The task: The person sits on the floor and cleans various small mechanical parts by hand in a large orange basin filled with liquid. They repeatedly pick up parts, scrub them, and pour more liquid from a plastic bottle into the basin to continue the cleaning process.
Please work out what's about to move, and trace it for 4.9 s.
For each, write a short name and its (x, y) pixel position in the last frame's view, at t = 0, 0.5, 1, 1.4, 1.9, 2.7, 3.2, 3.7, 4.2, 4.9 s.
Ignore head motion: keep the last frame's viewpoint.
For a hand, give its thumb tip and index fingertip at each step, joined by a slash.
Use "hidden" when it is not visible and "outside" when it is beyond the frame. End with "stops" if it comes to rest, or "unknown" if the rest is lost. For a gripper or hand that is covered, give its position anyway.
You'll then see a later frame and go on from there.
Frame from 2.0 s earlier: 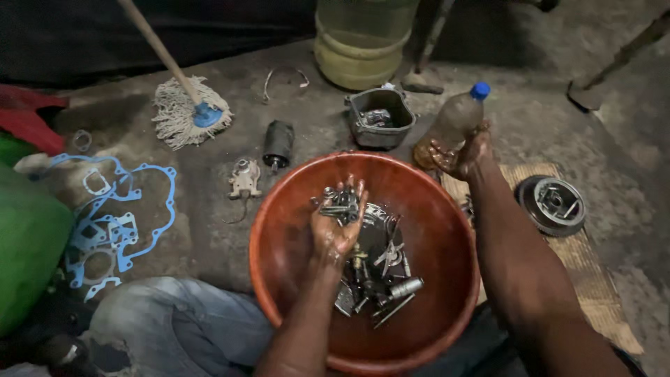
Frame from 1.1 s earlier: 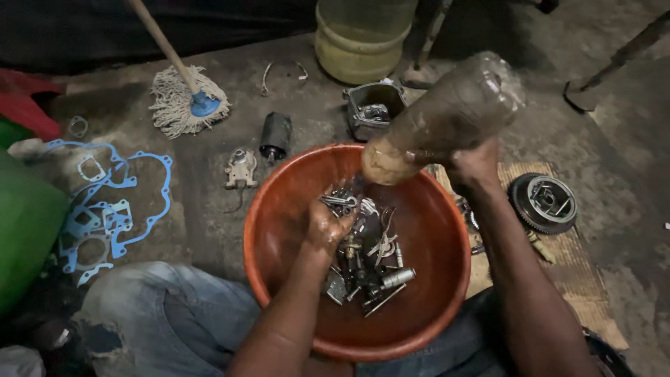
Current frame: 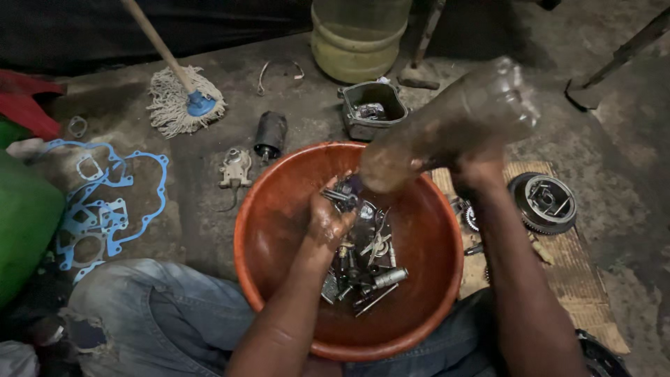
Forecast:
plastic bottle with blue cap: (448, 126) (440, 127) (441, 120) (442, 113) (440, 123) (433, 122) stops
handful of silver bolts: (341, 196) (346, 202) (343, 194) (352, 191) (341, 188) (347, 184) (395, 186) hidden hidden hidden
left hand: (335, 176)/(345, 170) (343, 186)/(354, 179) (338, 175)/(351, 171) (342, 171)/(359, 169) (338, 168)/(347, 169) (344, 162)/(351, 168) (392, 163)/(403, 168) (494, 182)/(497, 191) (494, 161)/(499, 167) (341, 258)/(350, 216)
right hand: (448, 132)/(446, 122) (451, 140)/(452, 117) (452, 149)/(472, 109) (458, 118)/(454, 106) (454, 119)/(437, 121) (410, 161)/(409, 157) (481, 160)/(477, 156) (547, 194)/(542, 202) (538, 182)/(546, 188) (367, 242)/(374, 241)

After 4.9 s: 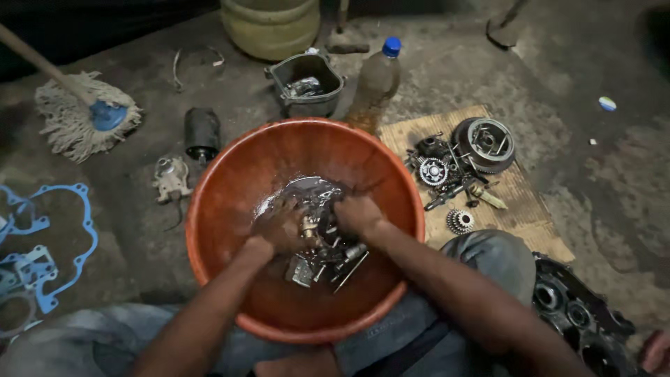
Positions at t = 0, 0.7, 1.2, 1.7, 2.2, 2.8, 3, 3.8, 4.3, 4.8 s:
handful of dark mixed engine parts: hidden (285, 221) (279, 209) (278, 200) stops
left hand: (317, 246)/(316, 201) (285, 235)/(290, 225) (280, 206)/(289, 201) (279, 202)/(284, 185) (284, 192)/(286, 186) (280, 203)/(288, 197) (281, 197)/(291, 192) (265, 189)/(278, 188) (275, 189)/(287, 186) (270, 181)/(292, 179)
right hand: (340, 223)/(346, 219) (352, 224)/(354, 219) (356, 228)/(354, 215) (340, 210)/(343, 205) (337, 196)/(333, 190) (341, 240)/(332, 233) (351, 227)/(344, 217) (352, 210)/(348, 207) (331, 191)/(339, 184) (310, 183)/(309, 179)

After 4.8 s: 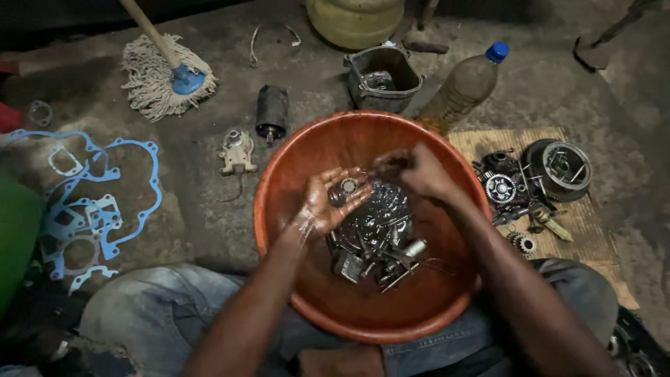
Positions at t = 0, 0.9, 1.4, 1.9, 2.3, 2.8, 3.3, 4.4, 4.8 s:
handful of dark mixed engine parts: (344, 190) (337, 187) (336, 193) (335, 194) (334, 192) (348, 186) (336, 189) (325, 178) (326, 184)
left hand: (337, 169)/(358, 169) (341, 166)/(343, 171) (340, 170)/(342, 178) (339, 173)/(342, 180) (336, 169)/(341, 177) (341, 163)/(353, 168) (334, 162)/(341, 174) (317, 147)/(325, 160) (321, 156)/(328, 167)
right hand: (381, 176)/(376, 172) (404, 222)/(401, 217) (393, 221)/(394, 209) (398, 239)/(389, 233) (409, 216)/(398, 197) (360, 159)/(360, 153) (397, 273)/(382, 260) (337, 252)/(354, 240) (378, 188)/(385, 195)

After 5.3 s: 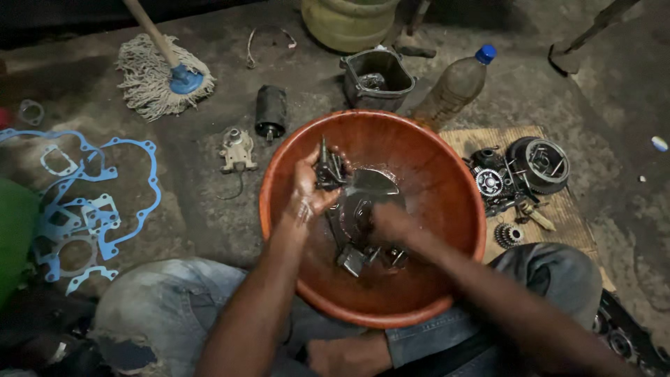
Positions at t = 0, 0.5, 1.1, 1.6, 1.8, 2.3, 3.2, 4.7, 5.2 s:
handful of dark mixed engine parts: (330, 169) (337, 174) (333, 171) (335, 171) (339, 172) stops
left hand: (320, 148)/(334, 151) (328, 147)/(352, 149) (323, 148)/(341, 149) (326, 147)/(344, 150) (328, 147)/(346, 151) (336, 152)/(353, 155) (331, 145)/(350, 148) (328, 149)/(346, 153) (332, 150)/(350, 154)
right hand: (371, 239)/(376, 228) (380, 148)/(389, 155) (404, 227)/(416, 210) (405, 224)/(391, 218) (405, 225)/(400, 222) (380, 165)/(383, 165) (405, 231)/(403, 221) (400, 197)/(404, 197) (396, 146)/(392, 146)

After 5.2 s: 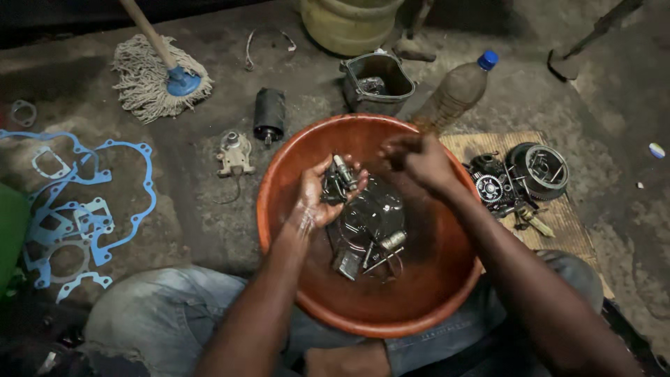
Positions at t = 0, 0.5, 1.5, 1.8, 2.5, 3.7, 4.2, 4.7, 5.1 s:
handful of dark mixed engine parts: (337, 181) (316, 173) (379, 169) (376, 165) (358, 165) (324, 178) (326, 173) (319, 171) (317, 173)
left hand: (328, 155)/(347, 159) (304, 148)/(323, 150) (376, 151)/(381, 151) (368, 153)/(369, 141) (343, 153)/(357, 144) (311, 160)/(330, 147) (312, 156)/(329, 141) (304, 156)/(322, 141) (301, 159)/(316, 142)
right hand: (393, 152)/(389, 152) (359, 161)/(359, 174) (387, 161)/(384, 147) (385, 159)/(383, 144) (380, 137)/(372, 129) (373, 165)/(377, 167) (359, 201)/(356, 183) (393, 200)/(390, 186) (370, 175)/(372, 184)

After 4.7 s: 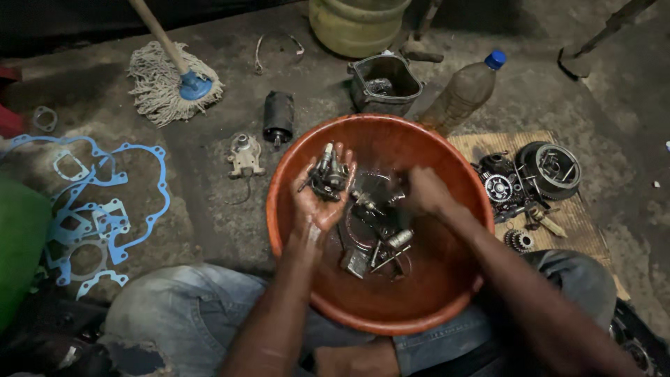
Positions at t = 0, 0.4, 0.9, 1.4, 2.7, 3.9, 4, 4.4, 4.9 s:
plastic bottle with blue cap: (462, 95) (462, 95) (462, 95) (462, 95) (472, 91) (450, 68) (457, 65) (452, 74) (426, 87)
handful of dark mixed engine parts: (328, 175) (325, 176) (339, 176) (342, 180) (342, 176) (351, 178) stops
left hand: (312, 160)/(330, 145) (309, 163)/(325, 146) (324, 159)/(336, 150) (329, 160)/(341, 151) (329, 160)/(341, 150) (336, 167)/(349, 155) stops
right hand: (401, 202)/(399, 188) (379, 178)/(380, 187) (355, 148)/(359, 148) (361, 157)/(343, 147) (490, 98)/(456, 102) (456, 66)/(439, 72) (458, 66)/(443, 74) (458, 64)/(450, 85) (429, 81)/(423, 89)

